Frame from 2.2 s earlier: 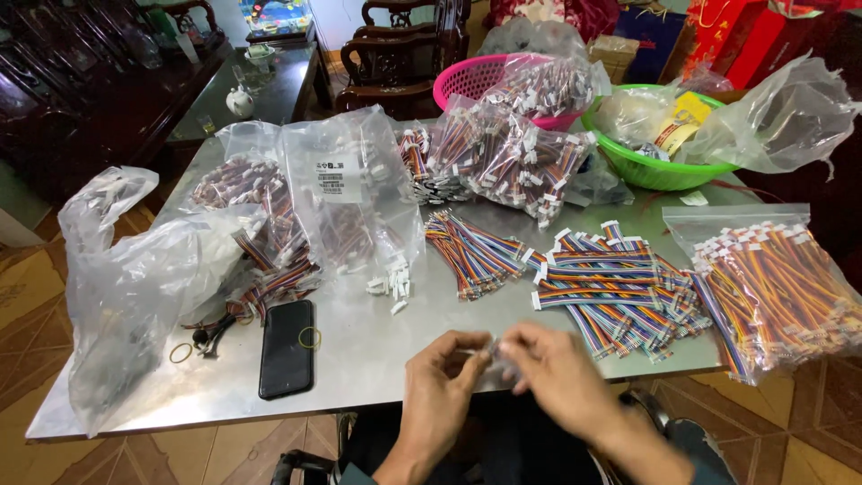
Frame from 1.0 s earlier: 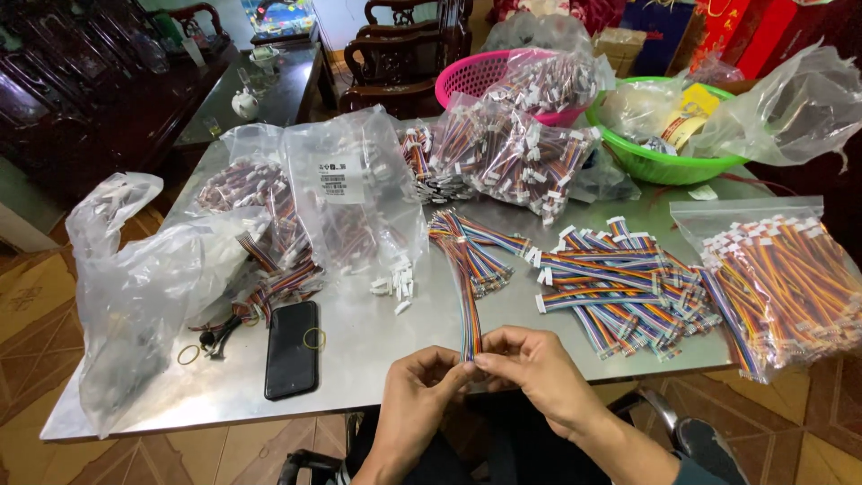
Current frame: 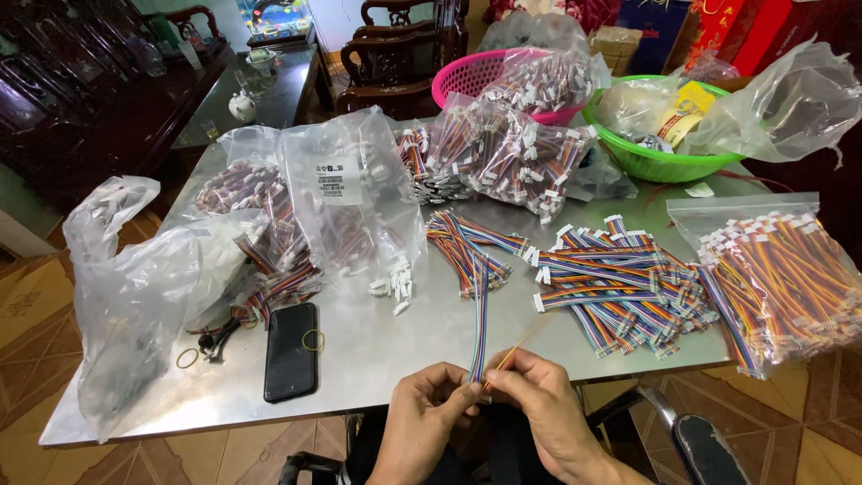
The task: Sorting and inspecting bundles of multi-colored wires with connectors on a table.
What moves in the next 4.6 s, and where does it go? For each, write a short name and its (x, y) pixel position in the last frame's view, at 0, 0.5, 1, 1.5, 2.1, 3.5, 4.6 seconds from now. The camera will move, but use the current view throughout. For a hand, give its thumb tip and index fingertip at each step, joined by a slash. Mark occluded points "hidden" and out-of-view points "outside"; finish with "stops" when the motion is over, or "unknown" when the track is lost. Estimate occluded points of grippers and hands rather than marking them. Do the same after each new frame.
multicolored ribbon wire: (481, 337) (496, 344) (504, 356) (514, 390) (503, 399) (516, 403) (510, 348)
left hand: (481, 385)/(478, 393) (485, 396)/(481, 410) (487, 413)/(481, 425) (500, 448)/(487, 457) (487, 367)/(479, 377) (488, 359)/(480, 371) (451, 353)/(455, 341)
right hand: (488, 373)/(484, 376) (472, 380)/(475, 392) (489, 360)/(490, 358) (511, 342)/(518, 345) (488, 376)/(497, 393) (486, 376)/(505, 391) (491, 352)/(521, 370)

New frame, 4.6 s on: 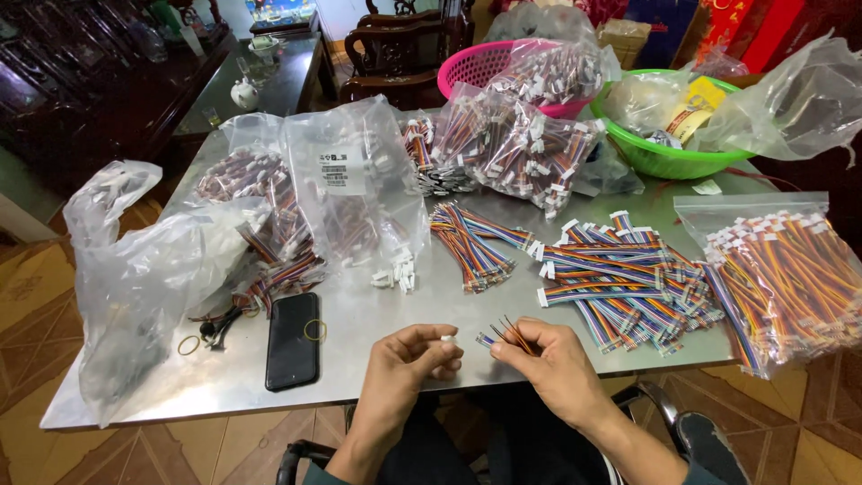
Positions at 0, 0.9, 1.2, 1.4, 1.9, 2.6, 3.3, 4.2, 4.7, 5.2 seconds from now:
small white connector housing: (448, 339) (467, 339) (468, 341) (466, 341) (468, 341) (467, 340) (460, 334) (469, 342) (482, 354) (478, 351)
left hand: (453, 345)/(457, 333) (460, 335)/(469, 324) (461, 334)/(470, 325) (461, 336)/(470, 326) (464, 339)/(471, 326) (464, 334)/(468, 351) (459, 336)/(457, 322) (463, 339)/(469, 329) (473, 356)/(478, 335) (472, 356)/(477, 342)
right hand: (493, 345)/(523, 363) (482, 351)/(484, 363) (483, 351)/(500, 369) (483, 351)/(501, 371) (482, 352)/(513, 371) (479, 348)/(499, 367) (487, 343)/(506, 358) (483, 350)/(502, 368) (491, 357)/(499, 375) (486, 353)/(494, 373)

